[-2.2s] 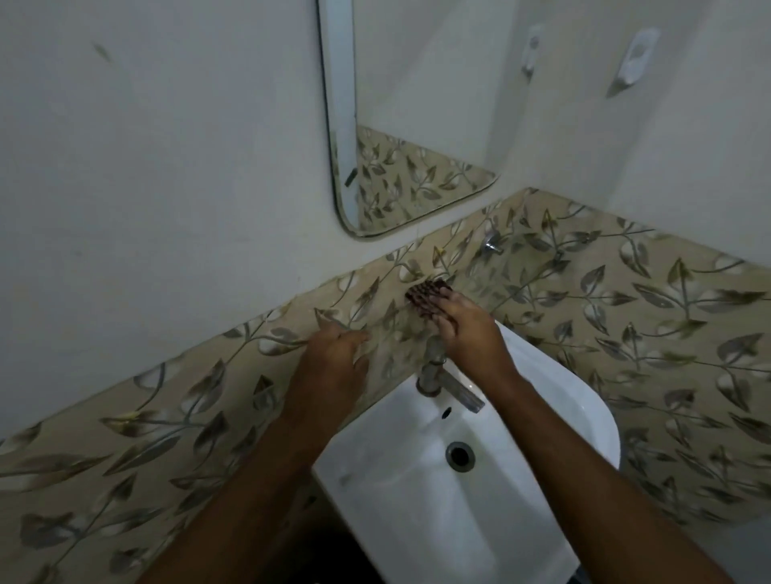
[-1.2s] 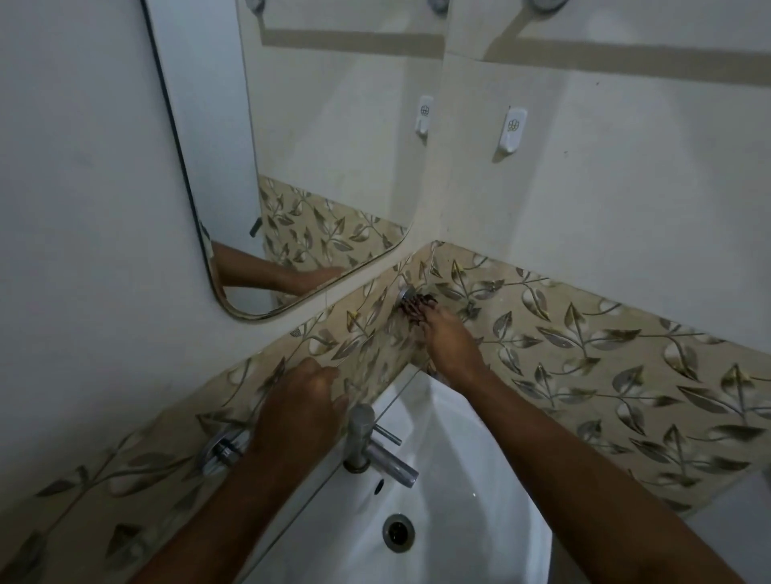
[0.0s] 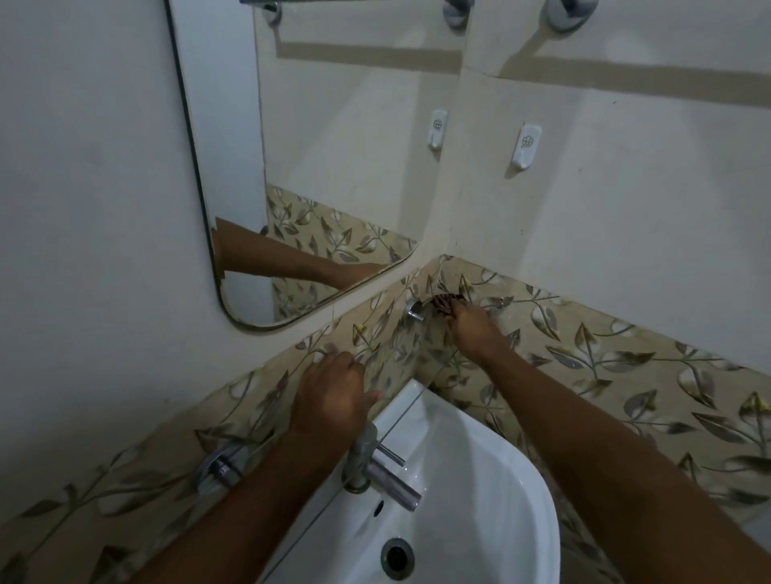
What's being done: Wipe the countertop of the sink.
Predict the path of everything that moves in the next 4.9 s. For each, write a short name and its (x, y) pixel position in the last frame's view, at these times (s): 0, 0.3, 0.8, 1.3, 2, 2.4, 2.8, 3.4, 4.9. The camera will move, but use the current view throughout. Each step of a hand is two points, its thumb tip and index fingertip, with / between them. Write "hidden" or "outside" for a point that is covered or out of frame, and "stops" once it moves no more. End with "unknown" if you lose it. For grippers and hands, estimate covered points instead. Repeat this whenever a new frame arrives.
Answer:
dark checkered cloth: (445, 305) (449, 306) (354, 383) (353, 378) (226, 482) outside (170, 544) (292, 513) (230, 572)
left hand: (382, 387)/(364, 370) (378, 392)/(361, 376) (330, 422)/(326, 427) (233, 464)/(252, 464) (80, 572)/(99, 566) outside outside outside (170, 575)/(173, 580)
right hand: (452, 317)/(453, 304) (451, 325)/(452, 306) (369, 410)/(359, 381) (363, 404)/(360, 375) (239, 547)/(237, 490) outside outside/(180, 535) (288, 570)/(314, 508) (249, 545)/(205, 550)

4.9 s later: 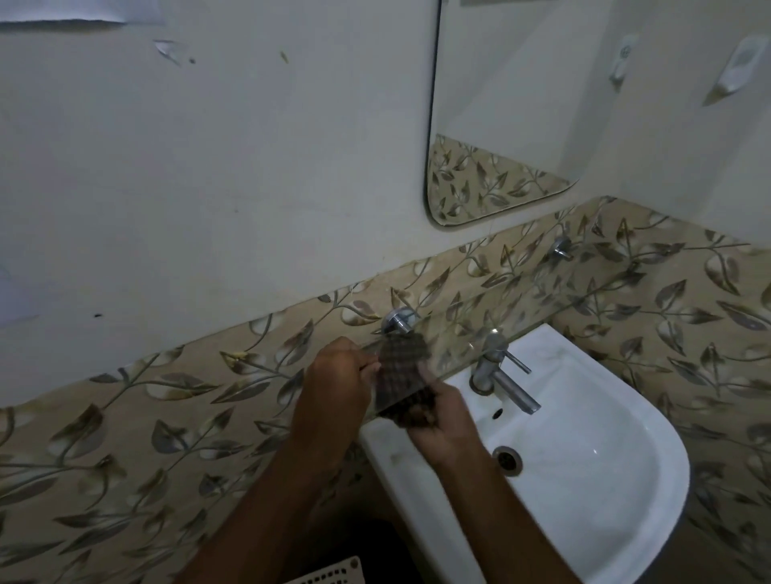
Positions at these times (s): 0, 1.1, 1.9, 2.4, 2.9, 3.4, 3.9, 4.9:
dark checkered cloth: (404, 378) (448, 391) (486, 332) (474, 359) (398, 381) (378, 402) (447, 363) (528, 320)
left hand: (375, 362)/(375, 366) (441, 334)/(448, 330) (455, 315)/(460, 306) (446, 303)/(452, 309) (399, 344)/(401, 338) (380, 341)/(383, 342) (460, 319)/(462, 311) (528, 286)/(520, 273)
right hand: (416, 366)/(390, 362) (458, 372)/(435, 368) (495, 327)/(478, 321) (483, 352)/(463, 343) (399, 359)/(380, 368) (388, 381)/(359, 380) (453, 340)/(436, 330) (534, 308)/(511, 298)

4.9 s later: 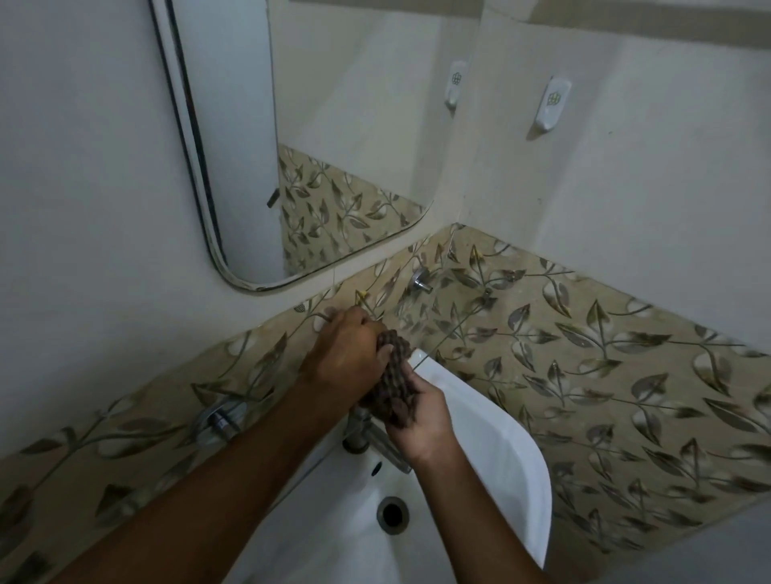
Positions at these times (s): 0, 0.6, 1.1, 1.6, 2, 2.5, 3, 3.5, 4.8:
dark checkered cloth: (393, 379) (435, 340) (456, 326) (461, 302) (449, 294) (437, 333) (376, 378) (337, 414) (206, 550)
left hand: (389, 339)/(381, 321) (426, 337)/(408, 310) (442, 324)/(426, 304) (446, 318)/(432, 301) (432, 319)/(418, 304) (409, 334)/(398, 313) (319, 395)/(319, 407) (284, 418)/(289, 416) outside
right hand: (398, 364)/(372, 354) (497, 327)/(432, 331) (514, 317)/(452, 315) (503, 276)/(455, 286) (499, 272)/(448, 278) (490, 311)/(433, 320) (445, 362)/(377, 361) (411, 404)/(339, 399) (267, 507)/(203, 523)

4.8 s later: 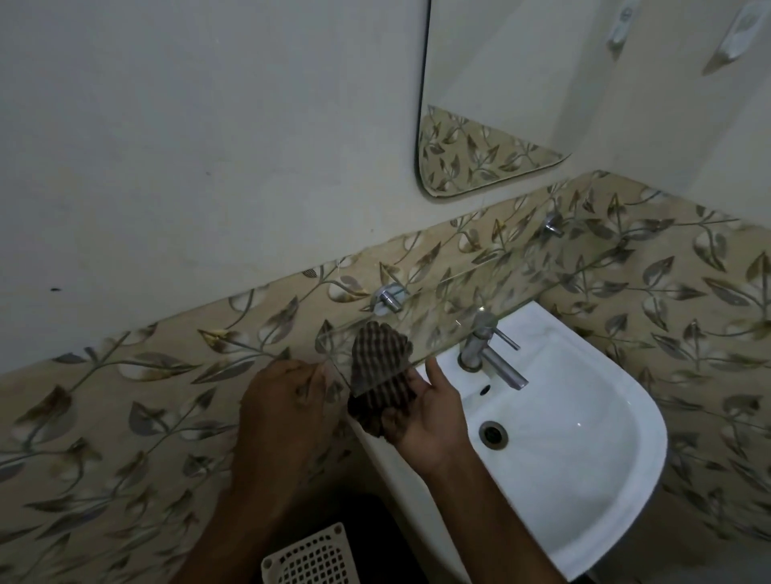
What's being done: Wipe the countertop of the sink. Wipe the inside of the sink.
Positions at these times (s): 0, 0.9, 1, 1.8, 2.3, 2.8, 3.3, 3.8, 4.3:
dark checkered cloth: (379, 374) (409, 393) (405, 380) (453, 537) (391, 460) (372, 416) (442, 362) (373, 413) (399, 468)
left hand: (317, 369)/(321, 375) (335, 375)/(335, 363) (338, 376)/(338, 364) (377, 502)/(385, 501) (389, 498)/(390, 468) (384, 486)/(381, 462) (389, 436)/(357, 416) (360, 440)/(358, 421) (361, 459)/(345, 431)
right hand: (421, 358)/(378, 358) (436, 369)/(400, 365) (429, 362)/(398, 355) (459, 497)/(435, 484) (396, 478)/(394, 460) (372, 434)/(373, 410) (441, 373)/(443, 365) (371, 429)/(370, 411) (410, 488)/(397, 468)

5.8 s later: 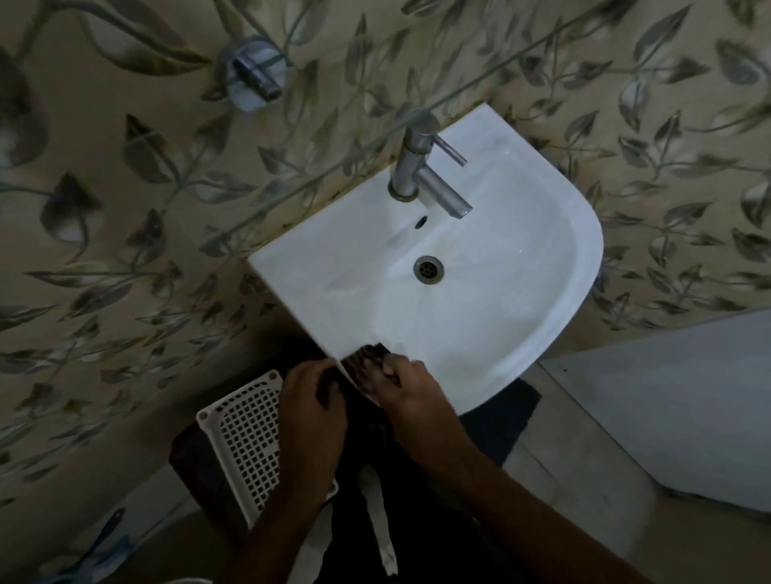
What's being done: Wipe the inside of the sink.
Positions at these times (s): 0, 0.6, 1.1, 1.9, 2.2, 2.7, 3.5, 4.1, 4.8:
dark checkered cloth: (367, 364) (361, 364) (502, 354) (531, 322) (479, 366) (509, 322) (514, 270) (362, 296) (381, 280)
left hand: (329, 384)/(335, 368) (346, 379)/(343, 365) (384, 395)/(383, 372) (454, 368)/(454, 345) (469, 370)/(468, 351) (446, 368)/(444, 348) (409, 341)/(412, 328) (371, 316)/(377, 307) (374, 314)/(380, 303)
right hand: (381, 400)/(366, 367) (373, 400)/(360, 367) (515, 384)/(507, 364) (534, 342)/(537, 324) (476, 394)/(471, 383) (519, 333)/(512, 323) (521, 281)/(519, 272) (365, 325)/(365, 306) (378, 302)/(381, 281)

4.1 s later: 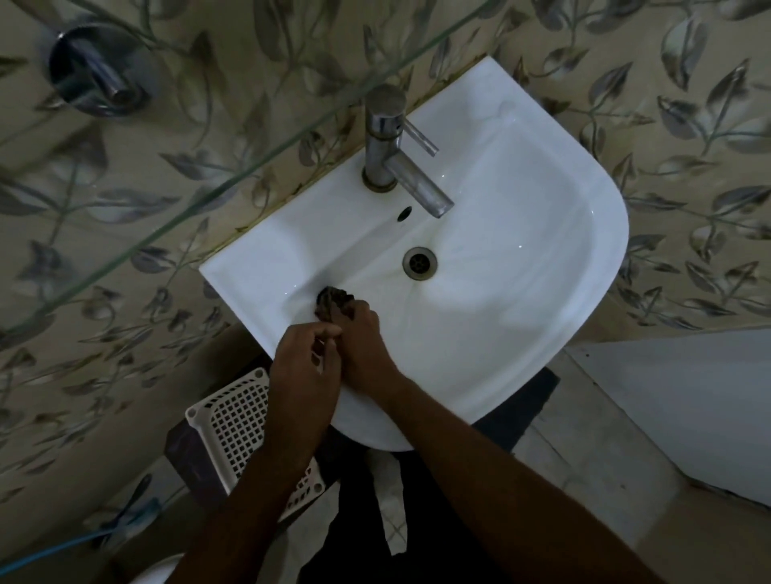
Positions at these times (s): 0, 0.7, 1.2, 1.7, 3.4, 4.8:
dark checkered cloth: (334, 303) (360, 281) (361, 289) (418, 299) (329, 201) (478, 94)
left hand: (329, 339)/(336, 329) (334, 335)/(342, 322) (348, 328)/(356, 317) (365, 323)/(372, 313) (323, 269)/(328, 259) (412, 225)/(410, 203)
right hand: (337, 337)/(338, 314) (356, 307)/(362, 281) (364, 315)/(362, 295) (431, 321)/(416, 301) (325, 222)/(323, 201) (485, 114)/(489, 96)

